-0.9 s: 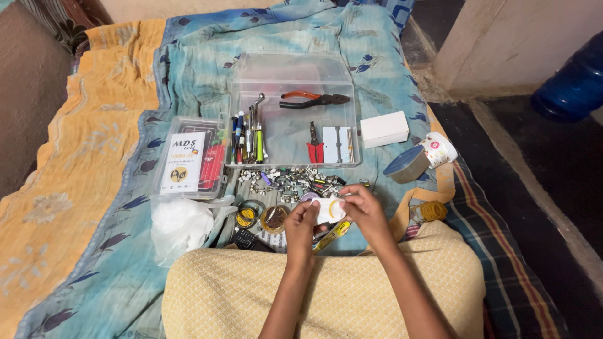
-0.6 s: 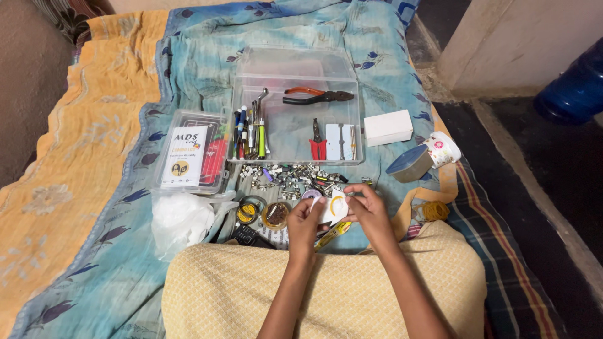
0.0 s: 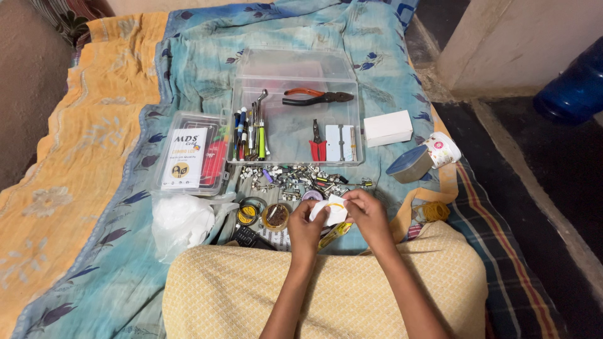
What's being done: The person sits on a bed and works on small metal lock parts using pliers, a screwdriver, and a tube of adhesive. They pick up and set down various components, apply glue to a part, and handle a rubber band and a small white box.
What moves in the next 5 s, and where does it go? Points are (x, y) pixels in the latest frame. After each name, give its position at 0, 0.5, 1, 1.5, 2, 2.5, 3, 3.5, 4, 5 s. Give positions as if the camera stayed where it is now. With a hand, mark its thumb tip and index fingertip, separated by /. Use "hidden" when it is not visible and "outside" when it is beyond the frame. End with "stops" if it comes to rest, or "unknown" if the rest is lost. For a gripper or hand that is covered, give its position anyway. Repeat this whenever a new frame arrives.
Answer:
white paper with yellow ring: (330, 210) (324, 205) (320, 208) (322, 207) (320, 206) (320, 206) (328, 207) (327, 207) (329, 201) (315, 203)
left hand: (327, 209)/(325, 207) (310, 205)/(313, 203) (320, 205)/(313, 203) (316, 204)/(310, 200) (316, 205)/(313, 202) (317, 205)/(308, 199) (309, 207)/(322, 199) (317, 212)/(318, 201) (324, 209)/(321, 203) (311, 207)/(309, 201)
right hand: (345, 202)/(343, 199) (347, 199)/(342, 194) (334, 210)/(334, 196) (342, 212)/(335, 190) (333, 209)/(331, 190) (332, 212)/(329, 191) (338, 205)/(339, 190) (339, 202)/(344, 186) (334, 205)/(341, 185) (335, 208)/(330, 187)

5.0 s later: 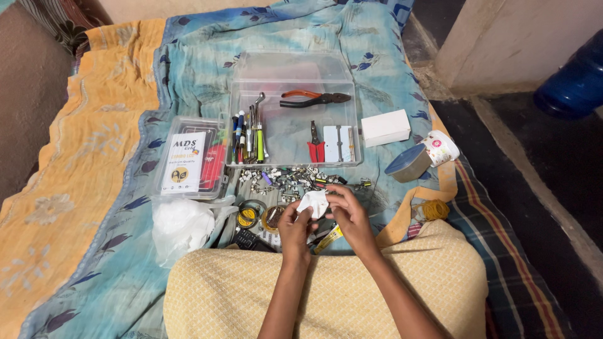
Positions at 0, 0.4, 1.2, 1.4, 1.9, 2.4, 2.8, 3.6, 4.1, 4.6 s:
white paper with yellow ring: (314, 203) (308, 207) (317, 210) (317, 208) (328, 211) (324, 212) (325, 214) (330, 217) (319, 214) (324, 208)
left hand: (310, 208)/(308, 202) (311, 209)/(310, 201) (317, 212)/(315, 201) (320, 214)/(316, 202) (324, 210)/(327, 206) (325, 214)/(325, 204) (326, 217)/(326, 217) (330, 219)/(333, 217) (317, 208)/(317, 218) (321, 211)/(324, 205)
right hand: (333, 208)/(328, 187) (327, 206)/(326, 193) (335, 206)/(329, 207) (327, 212)/(327, 207) (330, 211)/(329, 209) (334, 211)/(329, 208) (329, 213)/(328, 210) (329, 208)/(332, 217) (325, 214)/(319, 210) (332, 211)/(326, 204)

